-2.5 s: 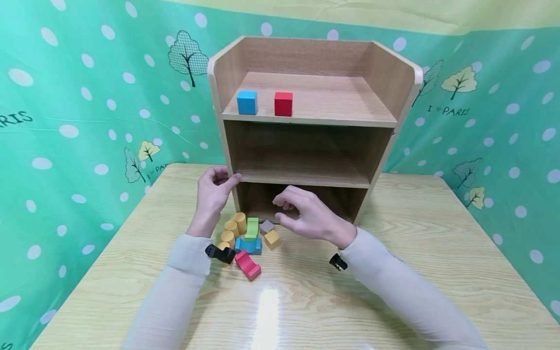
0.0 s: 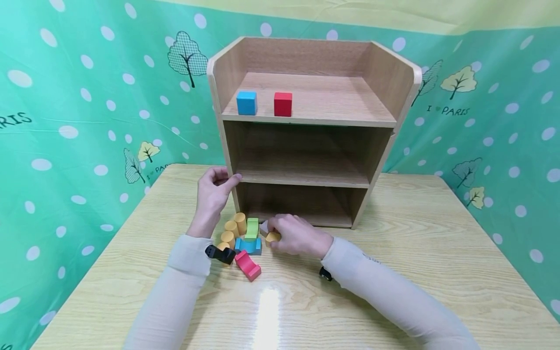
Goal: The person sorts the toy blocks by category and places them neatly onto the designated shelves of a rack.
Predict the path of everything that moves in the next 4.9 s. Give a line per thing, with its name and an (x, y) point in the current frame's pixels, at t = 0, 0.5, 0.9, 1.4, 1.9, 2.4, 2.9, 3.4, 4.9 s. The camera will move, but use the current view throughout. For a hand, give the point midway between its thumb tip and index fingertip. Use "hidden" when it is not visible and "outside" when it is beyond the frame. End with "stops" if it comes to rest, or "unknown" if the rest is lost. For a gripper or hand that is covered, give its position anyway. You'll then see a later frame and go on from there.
yellow wooden cube: (273, 238) (274, 239) (274, 240) (274, 241) (276, 240) (278, 235) (281, 228) (288, 221) (317, 174)
right hand: (266, 241) (266, 243) (266, 244) (267, 245) (267, 243) (271, 237) (275, 231) (283, 224) (314, 174)

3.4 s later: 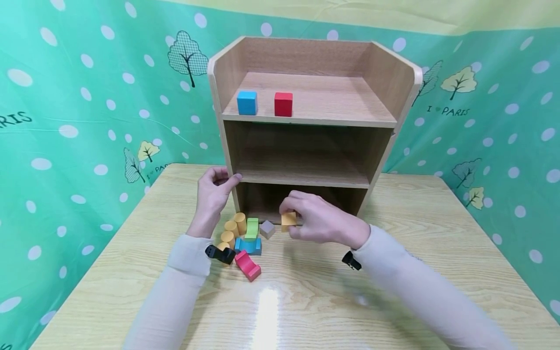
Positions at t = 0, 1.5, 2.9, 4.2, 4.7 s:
yellow wooden cube: (288, 221) (317, 174) (323, 116) (317, 106) (317, 106)
right hand: (283, 224) (315, 174) (319, 112) (312, 100) (313, 100)

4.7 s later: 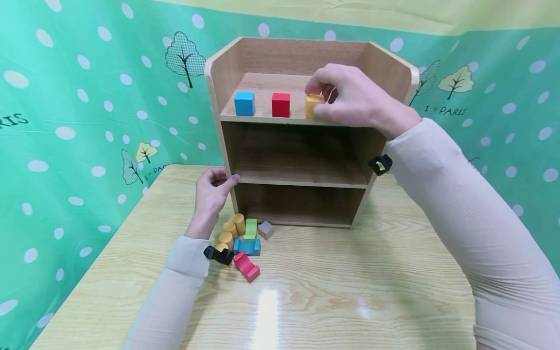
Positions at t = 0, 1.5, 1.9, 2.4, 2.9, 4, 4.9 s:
right hand: (310, 100) (332, 118) (326, 143) (317, 166) (306, 183) (281, 211) (269, 216)

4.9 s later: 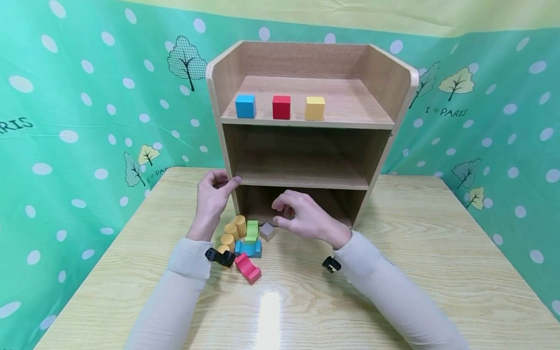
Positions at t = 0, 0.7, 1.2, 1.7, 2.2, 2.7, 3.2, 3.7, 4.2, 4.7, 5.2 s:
right hand: (270, 218) (265, 220) (262, 221) (261, 224) (259, 227) (257, 230) (257, 231) (259, 234) stops

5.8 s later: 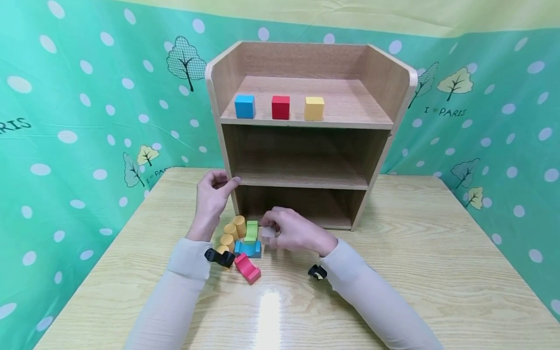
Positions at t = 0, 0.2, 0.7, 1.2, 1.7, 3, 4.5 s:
pale gray wooden cube: (268, 234) (268, 233) (270, 228) (274, 221) (281, 213) (317, 188) (353, 118)
right hand: (261, 236) (261, 234) (264, 230) (268, 223) (275, 216) (314, 188) (349, 114)

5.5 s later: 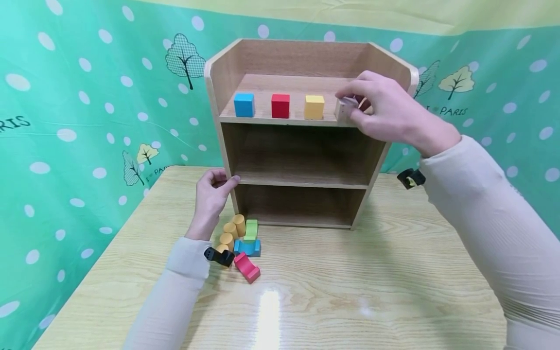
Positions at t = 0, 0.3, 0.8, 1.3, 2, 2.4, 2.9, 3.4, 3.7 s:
right hand: (340, 102) (339, 102) (341, 101) (350, 102) (347, 138) (329, 165) (312, 184) (300, 199) (294, 206)

